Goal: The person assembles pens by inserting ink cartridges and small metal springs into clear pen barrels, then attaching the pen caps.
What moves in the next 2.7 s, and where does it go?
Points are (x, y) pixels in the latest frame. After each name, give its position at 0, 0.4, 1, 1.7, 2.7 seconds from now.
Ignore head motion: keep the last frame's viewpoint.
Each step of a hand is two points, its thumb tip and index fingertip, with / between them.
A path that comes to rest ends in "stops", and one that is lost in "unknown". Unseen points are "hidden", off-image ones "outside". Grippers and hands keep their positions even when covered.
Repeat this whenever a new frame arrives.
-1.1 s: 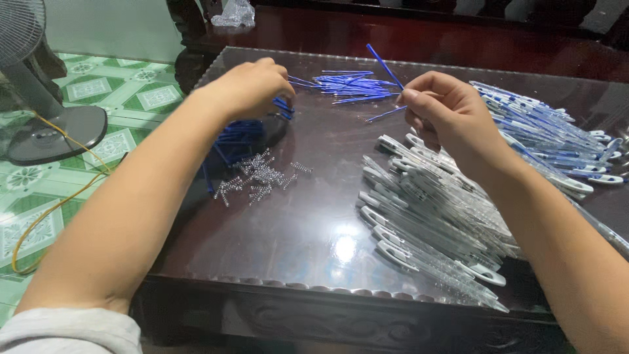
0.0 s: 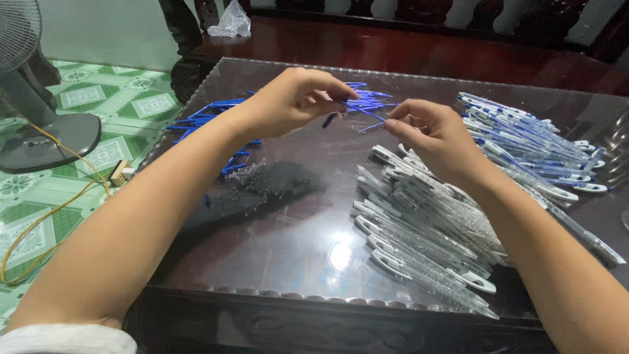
dark blue plastic pen tube: (331, 118) (339, 97) hidden hidden hidden
clear pen barrel with white clip: hidden hidden (419, 133) (405, 120) (402, 123)
left hand: (345, 105)/(359, 93) (337, 103)/(352, 95) (346, 116)/(355, 109) (353, 122)/(382, 122) (369, 123)/(346, 121)
right hand: (386, 124)/(382, 127) (390, 118)/(392, 131) (392, 125)/(390, 126) (394, 131)/(389, 108) (392, 134)/(390, 113)

